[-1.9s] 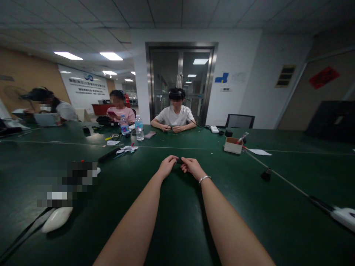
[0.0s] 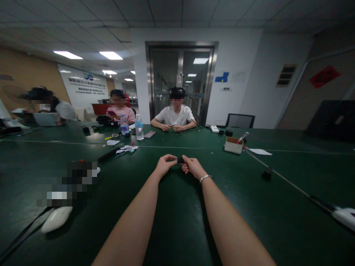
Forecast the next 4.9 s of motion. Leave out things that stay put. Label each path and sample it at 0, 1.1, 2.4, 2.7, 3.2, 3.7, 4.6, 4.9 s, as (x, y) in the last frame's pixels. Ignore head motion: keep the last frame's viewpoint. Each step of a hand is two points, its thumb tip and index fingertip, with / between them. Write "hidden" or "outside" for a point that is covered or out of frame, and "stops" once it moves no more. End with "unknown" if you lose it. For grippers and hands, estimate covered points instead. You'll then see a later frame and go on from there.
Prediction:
black binder clip: (180, 160) (180, 160) (179, 161) (175, 154) (178, 162) stops
left hand: (178, 162)/(177, 159) (177, 160)/(176, 158) (176, 158)/(175, 156) (173, 153)/(173, 157) (177, 160)/(176, 159) stops
right hand: (182, 156)/(181, 162) (181, 160)/(183, 151) (181, 159)/(183, 149) (177, 156)/(178, 150) (180, 162)/(179, 158) stops

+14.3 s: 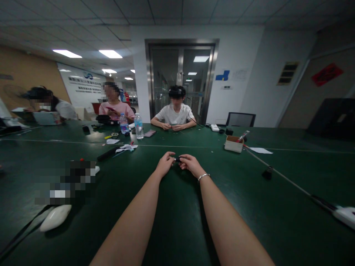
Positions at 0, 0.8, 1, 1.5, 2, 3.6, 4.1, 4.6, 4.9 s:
black binder clip: (178, 160) (177, 160) (177, 160) (178, 160) (178, 160) (165, 158) (107, 161) stops
black binder clip: (267, 174) (267, 174) (267, 174) (267, 174) (267, 174) (267, 174) (267, 174) (246, 168) (210, 163)
left hand: (173, 158)/(175, 154) (173, 158)/(176, 156) (173, 157)/(176, 157) (173, 158)/(176, 156) (173, 158)/(176, 156) (168, 158)/(168, 157) (114, 160)/(113, 160) stops

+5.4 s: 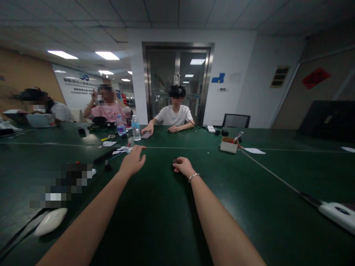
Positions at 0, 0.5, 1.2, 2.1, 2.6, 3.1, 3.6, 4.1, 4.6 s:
left hand: (145, 156)/(145, 149) (172, 160)/(174, 158) (172, 158)/(172, 162) (170, 155)/(169, 166) (171, 156)/(171, 163) (172, 160)/(171, 160) (172, 158)/(171, 159) (172, 158)/(173, 159) (171, 157)/(171, 156)
right hand: (173, 165)/(174, 162) (172, 166)/(173, 162) (177, 158)/(177, 160) (178, 163)/(178, 157) (177, 160)/(177, 158) stops

